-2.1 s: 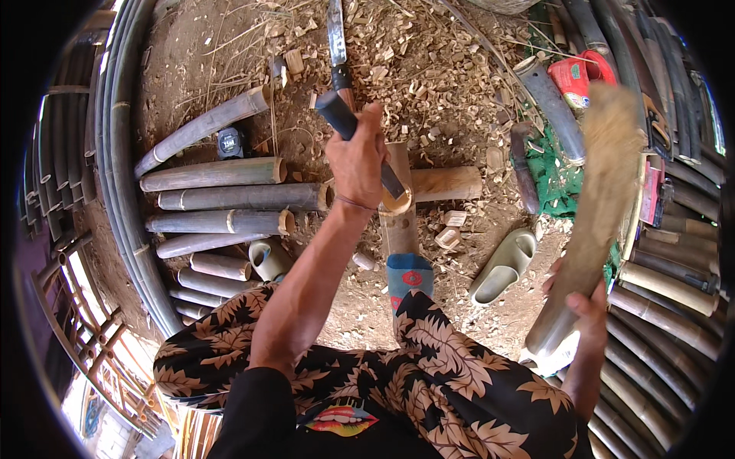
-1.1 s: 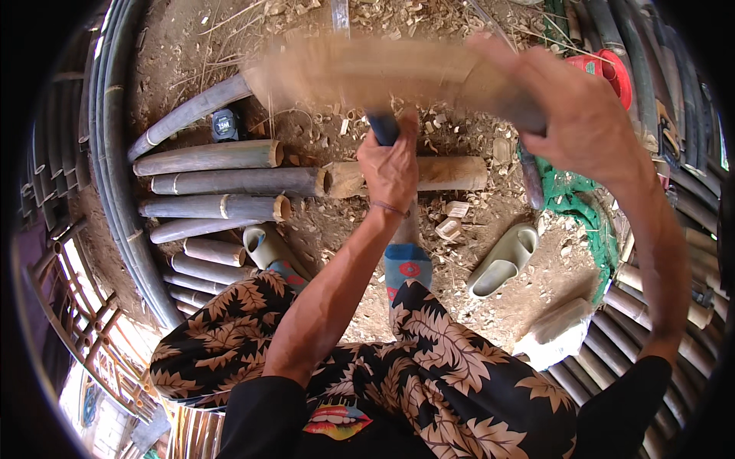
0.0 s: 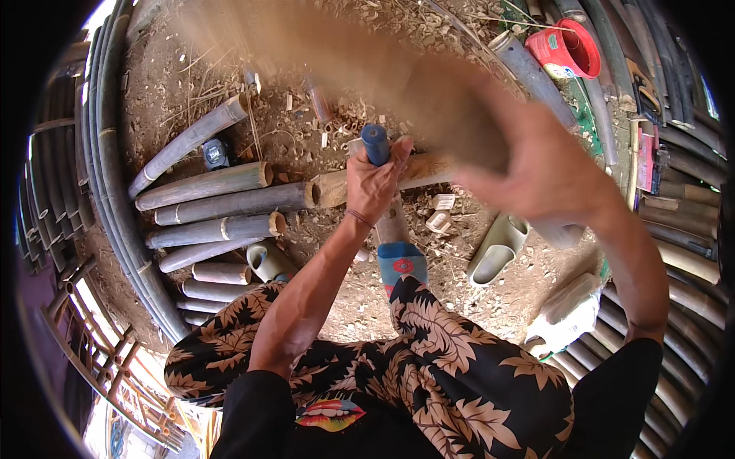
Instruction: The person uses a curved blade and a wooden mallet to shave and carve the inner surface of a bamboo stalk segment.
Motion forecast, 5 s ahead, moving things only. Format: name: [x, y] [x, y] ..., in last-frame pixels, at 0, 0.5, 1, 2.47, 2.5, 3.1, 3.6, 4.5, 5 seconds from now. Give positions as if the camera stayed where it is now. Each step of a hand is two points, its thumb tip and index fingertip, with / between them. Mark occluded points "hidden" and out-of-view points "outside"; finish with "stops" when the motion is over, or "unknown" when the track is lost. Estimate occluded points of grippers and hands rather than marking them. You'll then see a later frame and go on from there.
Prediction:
wooden club mallet: [390, 83] [534, 123] [542, 142] [426, 99] [406, 132] [532, 130] [529, 120] [419, 103] [523, 129]
blue-handled chisel: [377, 154] [349, 129] [375, 135] [376, 154] [375, 158] [354, 141] [352, 149] [361, 152] [351, 133]
left hand: [406, 146]/[402, 147] [380, 101]/[369, 117] [405, 129]/[393, 135] [400, 156]/[394, 168] [399, 155]/[394, 167] [373, 113]/[368, 122] [370, 122]/[364, 134] [381, 132]/[379, 148] [365, 106]/[366, 115]
right hand: [463, 177]/[430, 77] [530, 173]/[535, 93] [537, 180]/[545, 113] [455, 175]/[459, 80] [451, 178]/[454, 90] [530, 163]/[534, 98] [516, 139]/[515, 66] [462, 171]/[455, 72] [518, 160]/[522, 88]

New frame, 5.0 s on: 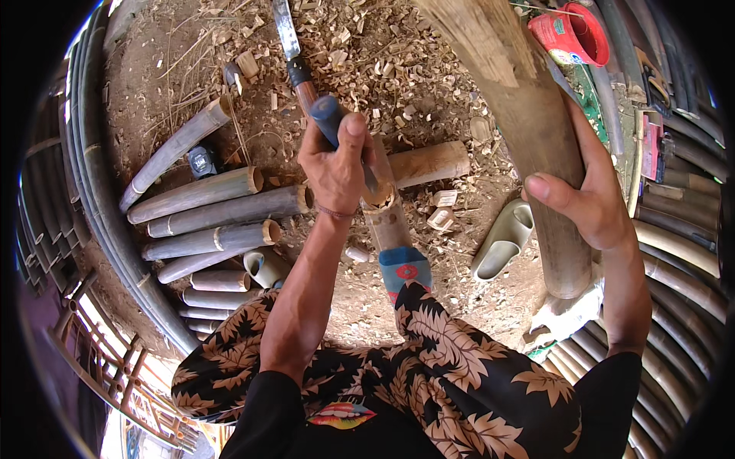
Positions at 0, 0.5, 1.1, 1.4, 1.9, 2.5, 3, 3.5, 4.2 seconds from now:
wooden club mallet: [534, 126] [520, 71] [403, 99] [516, 83] [436, 69] [477, 76] [491, 187] [463, 262] [463, 262]
blue-handled chisel: [341, 140] [348, 153] [344, 152] [359, 148] [380, 142] [377, 141] [277, 149] [390, 54] [390, 54]
left hand: [355, 109]/[356, 116] [372, 126]/[359, 133] [368, 130]/[366, 146] [394, 134]/[383, 141] [405, 138]/[400, 147] [399, 141]/[393, 151] [323, 145]/[300, 120] [383, 89]/[364, 69] [401, 192]/[373, 187]
right hand: [537, 178]/[539, 86] [487, 107]/[508, 7] [448, 170]/[427, 69] [509, 116]/[519, 34] [469, 128]/[457, 28] [474, 109]/outside [480, 235]/[514, 193] [456, 332]/[481, 321] [419, 399]/[437, 388]

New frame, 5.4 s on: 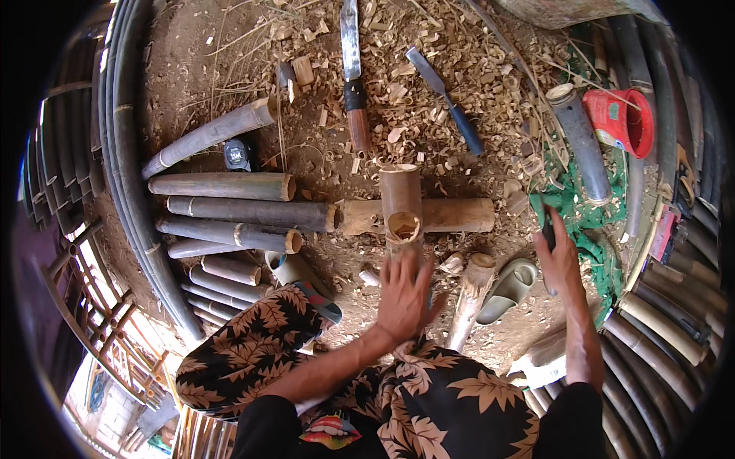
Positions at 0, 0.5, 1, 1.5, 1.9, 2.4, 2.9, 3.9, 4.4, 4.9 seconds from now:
curved knife with dark handle: [548, 235] [460, 240] [421, 271] [414, 276] [370, 261] [409, 286] [378, 276] [451, 245] [418, 272] [449, 250]
left hand: [442, 294]/[432, 252] [433, 240]/[447, 245] [423, 256]/[429, 285] [378, 311]/[367, 250] [327, 270]/[326, 257] [391, 318]/[383, 302] [347, 299]/[347, 287] [434, 241]/[446, 247] [421, 256]/[427, 277] [429, 243]/[444, 246]
right hand: [538, 235]/[545, 208] [460, 249]/[453, 239] [428, 291]/[428, 268] [422, 266]/[404, 268] [391, 252]/[366, 255] [399, 269]/[397, 278] [387, 259]/[376, 268] [463, 251]/[457, 239] [428, 291]/[422, 269] [465, 253]/[461, 246]

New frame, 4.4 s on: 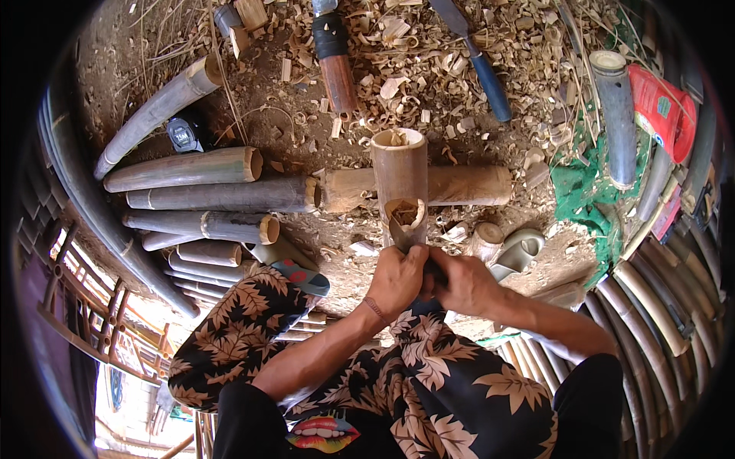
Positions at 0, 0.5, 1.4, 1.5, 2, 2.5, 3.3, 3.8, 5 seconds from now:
wooden club mallet: [482, 248] [482, 248] [482, 248] [482, 248] [482, 248] [482, 248] [482, 248] [482, 248] [598, 287]
blue-handled chisel: [473, 52] [473, 52] [473, 52] [473, 52] [473, 52] [473, 52] [473, 52] [471, 48] [331, 263]
curved knife with dark handle: [420, 259] [456, 238] [438, 292] [408, 294] [360, 268] [341, 259] [477, 295] [573, 280] [573, 280]
left hand: [425, 245]/[432, 268] [436, 230]/[454, 236] [419, 334]/[401, 264] [367, 321]/[363, 281] [327, 291]/[333, 271] [309, 271]/[312, 255] [432, 328]/[422, 289] [405, 236]/[404, 207] [331, 200]/[338, 226]
right hand: [433, 283]/[426, 256] [480, 249]/[474, 237] [446, 275]/[432, 272] [417, 271]/[403, 269] [380, 259]/[364, 261] [381, 252]/[358, 241] [490, 246]/[481, 252] [479, 101]/[502, 86] [540, 353]/[583, 290]

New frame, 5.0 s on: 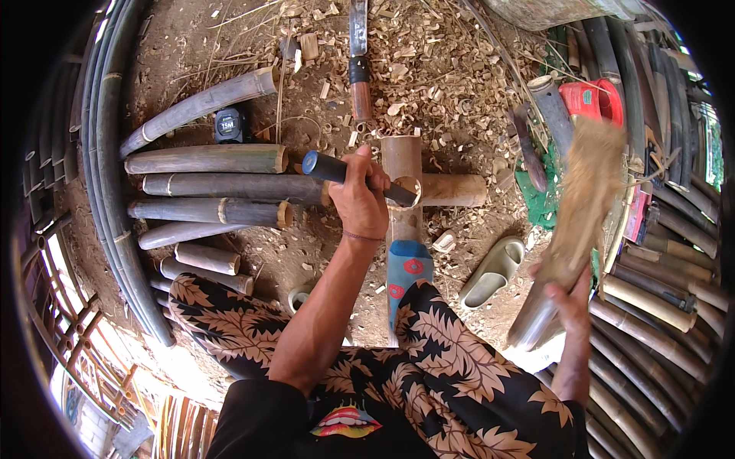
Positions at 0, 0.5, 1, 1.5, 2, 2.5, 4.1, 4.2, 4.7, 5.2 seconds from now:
wooden club mallet: [577, 229] [560, 121] [372, 17] [451, 154] [509, 199] [499, 225] [491, 241] stops
blue-handled chisel: [362, 178] [359, 170] [378, 171] [386, 181] [381, 86] [405, 94] stops
blue-grey bamboo tube: [209, 211] [209, 211] [209, 211] [209, 211] [209, 211] [209, 211] [615, 248] [595, 445] [618, 426] [592, 412]
left hand: [362, 148]/[362, 174] [375, 144]/[374, 168] [391, 141]/[393, 165] [401, 161]/[401, 168] [393, 105]/[369, 86] [312, 168]/[303, 143] [609, 367]/[679, 290] [595, 378]/[667, 315] [585, 364]/[643, 287] [551, 330]/[592, 258]
right hand: [549, 288]/[566, 238] [550, 194]/[579, 68] [451, 117]/[414, 5] [489, 192]/[445, 108] [497, 227]/[529, 195] [484, 263]/[510, 243] [453, 197]/[442, 162] [510, 214]/[498, 167] unknown

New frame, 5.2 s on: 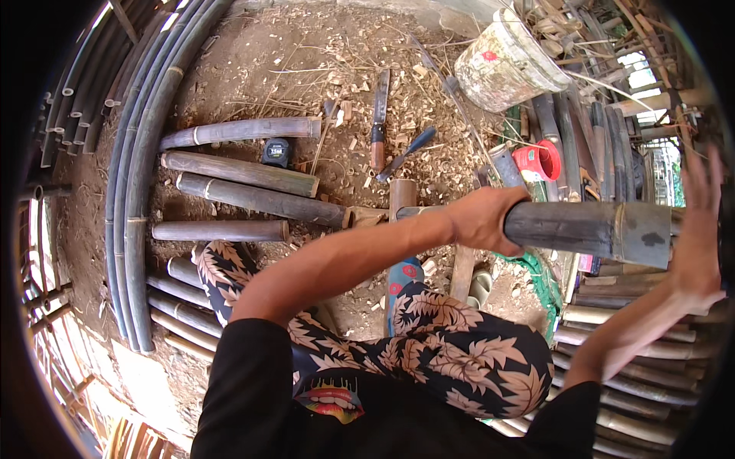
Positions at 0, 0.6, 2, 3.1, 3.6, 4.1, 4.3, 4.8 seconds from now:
curved knife with dark handle: [488, 195] [488, 195] [427, 260] [395, 268] [425, 264] [408, 267] [398, 266] [422, 244]
blue-grey bamboo tube: [540, 225] [476, 202] [263, 209] stops
left hand: [514, 252]/[524, 208] [517, 244]/[525, 211] [435, 241]/[444, 251] [403, 242]/[392, 263] [421, 233]/[434, 241] [411, 240]/[409, 263] [403, 241]/[392, 261] [425, 222]/[432, 237]

